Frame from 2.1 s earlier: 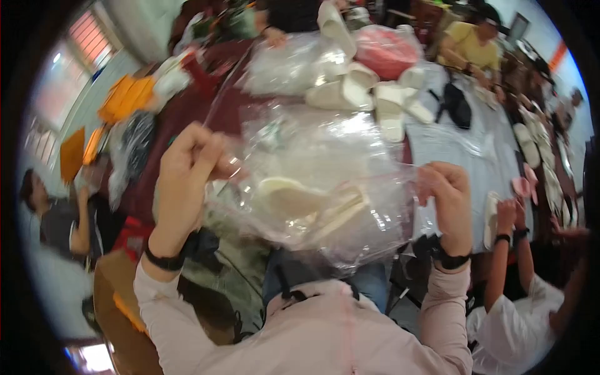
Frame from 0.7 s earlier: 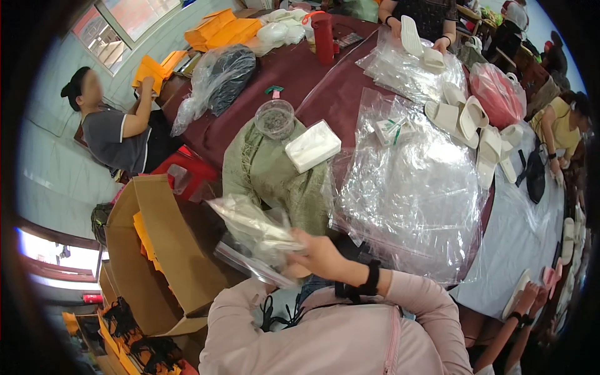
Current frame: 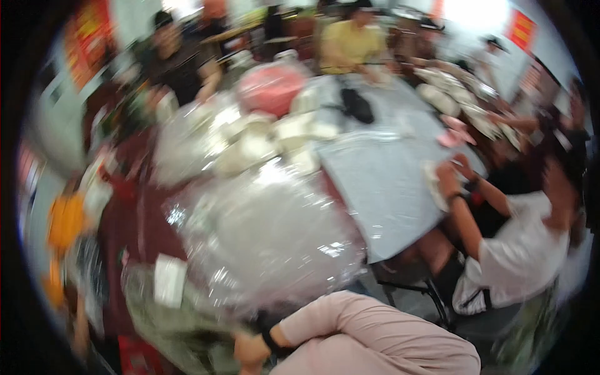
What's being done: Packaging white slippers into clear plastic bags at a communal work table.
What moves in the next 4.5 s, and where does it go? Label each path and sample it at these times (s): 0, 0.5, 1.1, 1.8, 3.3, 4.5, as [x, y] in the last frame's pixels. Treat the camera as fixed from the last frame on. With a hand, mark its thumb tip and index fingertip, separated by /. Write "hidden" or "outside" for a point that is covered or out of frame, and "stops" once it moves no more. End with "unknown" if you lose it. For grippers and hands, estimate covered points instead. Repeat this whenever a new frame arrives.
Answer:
pair of white slippers: [435, 184] [435, 184] [435, 184] [387, 208] [344, 263] [294, 264]
left hand: [285, 314]/[285, 304] [257, 308]/[254, 297] [273, 278]/[270, 262] [270, 281]/[266, 264] [293, 246]/[293, 231] [262, 269]/[256, 255]
right hand: [250, 357]/[247, 351] [279, 267]/[275, 252] [335, 230]/[336, 218] [374, 203]/[394, 200] [335, 256]/[338, 262] [275, 267]/[265, 265]

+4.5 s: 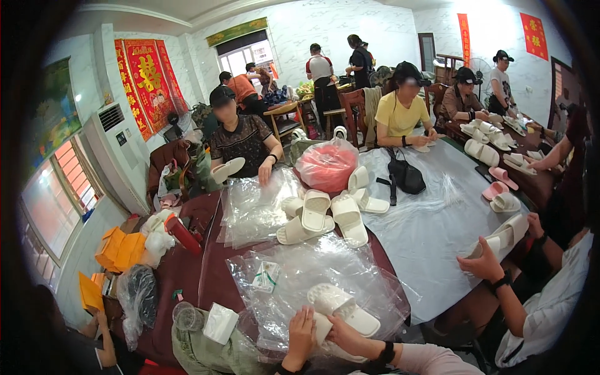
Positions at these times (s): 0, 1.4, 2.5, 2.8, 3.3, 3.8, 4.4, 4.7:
pair of white slippers: [341, 319] [334, 291] [370, 270] [364, 279] [362, 294] [408, 255] stops
small white label bundle with green band: [266, 277] [266, 264] [293, 281] [280, 262] [274, 271] stops
left hand: [313, 323]/[310, 311] [270, 276]/[257, 267] [295, 291]/[286, 273] [280, 265]/[276, 262] [279, 281]/[274, 262] [334, 328]/[339, 296] [308, 305]/[316, 293] [306, 316]/[319, 298]
right hand: [326, 322]/[317, 320] [338, 293]/[335, 285] [386, 270]/[377, 266] [375, 281]/[369, 272] [370, 287]/[366, 278] [412, 242]/[408, 241] [337, 328]/[333, 303] [305, 308]/[309, 285]

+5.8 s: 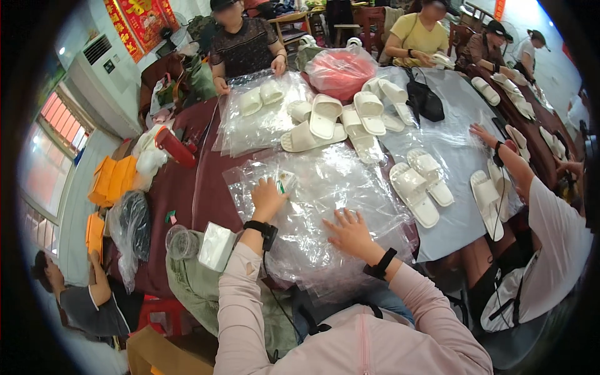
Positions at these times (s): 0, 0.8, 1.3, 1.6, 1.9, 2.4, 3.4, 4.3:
pair of white slippers: [421, 186] [421, 186] [412, 179] [422, 173] [393, 205] [389, 224] [416, 237] [396, 257]
left hand: [287, 194]/[270, 178] [336, 270]/[332, 248] [345, 268]/[342, 249] [341, 266]/[339, 248] [334, 230]/[331, 210] [291, 210]/[290, 203] [345, 268]/[351, 249] [343, 238]/[345, 220]
right hand: [331, 239]/[325, 218] [432, 197]/[437, 199] [412, 169]/[410, 165] [424, 167]/[422, 161] [386, 208]/[379, 204] [395, 216]/[376, 214] [437, 227]/[423, 227] [395, 255]/[390, 262]

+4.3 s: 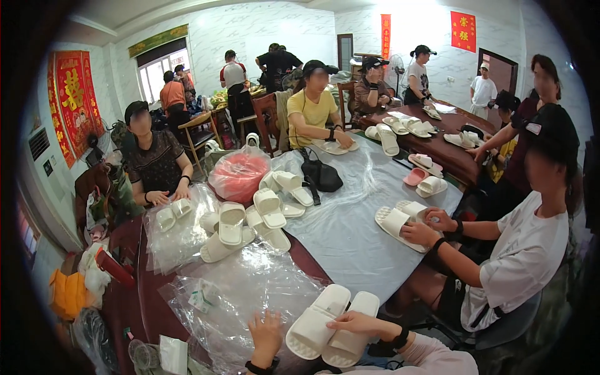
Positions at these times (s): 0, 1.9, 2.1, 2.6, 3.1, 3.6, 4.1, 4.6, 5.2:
pair of white slippers: [333, 325] [317, 309] [315, 308] [315, 294] [317, 302] [316, 307] [307, 302] [301, 307] [301, 306]
clear plastic bag: hidden [277, 317] [277, 313] [289, 313] [267, 307] [261, 313] [275, 305] [289, 307] [296, 310]
left hand: [280, 325]/[275, 310] [289, 319]/[285, 302] [291, 319]/[285, 302] [313, 336]/[303, 315] [219, 306]/[228, 293] [255, 301]/[238, 286] [260, 311]/[231, 300] [265, 313]/[272, 306] [262, 313]/[279, 302]
right hand: [328, 325]/[330, 331] [311, 308]/[308, 308] [306, 309]/[301, 311] [306, 297]/[308, 289] [308, 305]/[309, 297] [304, 310]/[304, 301] [305, 296]/[302, 290] [296, 301]/[291, 293] [300, 297]/[292, 289]

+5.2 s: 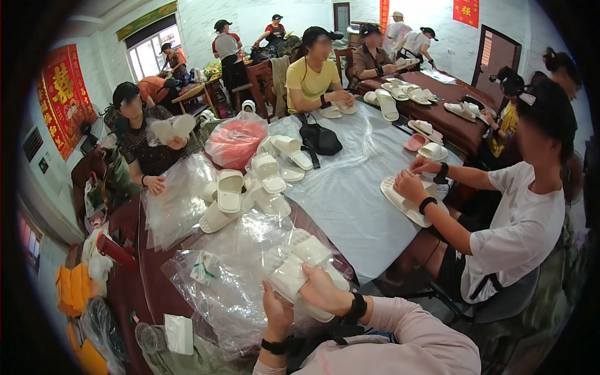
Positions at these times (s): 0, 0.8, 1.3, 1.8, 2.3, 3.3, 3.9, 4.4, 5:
pair of white slippers: [304, 272] [293, 274] [281, 278] [286, 260] [243, 351] outside outside hidden hidden
clear plastic bag: [298, 277] [291, 274] [281, 276] [287, 281] [243, 345] outside outside hidden hidden
left hand: [264, 281]/[281, 269] [288, 299]/[282, 282] [262, 295]/[269, 291] [244, 288]/[247, 285] [159, 360]/[175, 362] unknown
right hand: [302, 263]/[294, 255] [286, 270]/[283, 265] [315, 295]/[308, 274] [326, 246]/[325, 241] [309, 303]/[310, 276] [296, 301]/[283, 284] [273, 347]/[255, 337] outside [224, 364]/[219, 361]

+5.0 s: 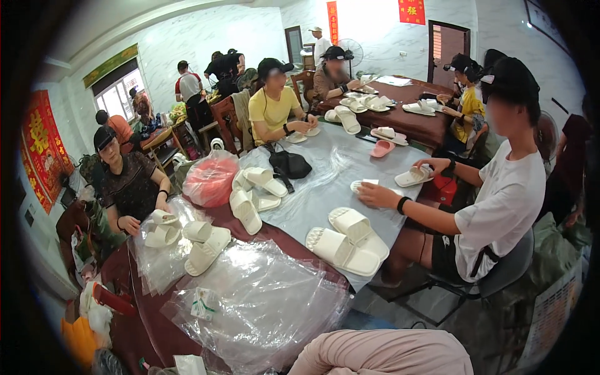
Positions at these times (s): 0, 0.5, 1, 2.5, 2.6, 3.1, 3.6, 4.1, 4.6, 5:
pair of white slippers: [348, 242] [348, 242] [348, 242] [326, 308] [325, 319] [338, 321] [340, 324] [323, 313] [313, 308] [317, 297]
left hand: outside outside outside [290, 328]/[285, 319] [285, 324]/[280, 319] [284, 317]/[277, 310] [269, 305]/[269, 301] [279, 310]/[276, 300] [271, 312]/[267, 299] [286, 312]/[278, 293]
right hand: outside outside outside [339, 302]/[325, 297] [338, 312]/[323, 309] [348, 311]/[334, 311] [352, 314]/[337, 314] [334, 310]/[321, 307] [324, 305]/[312, 299] [326, 314]/[319, 309]

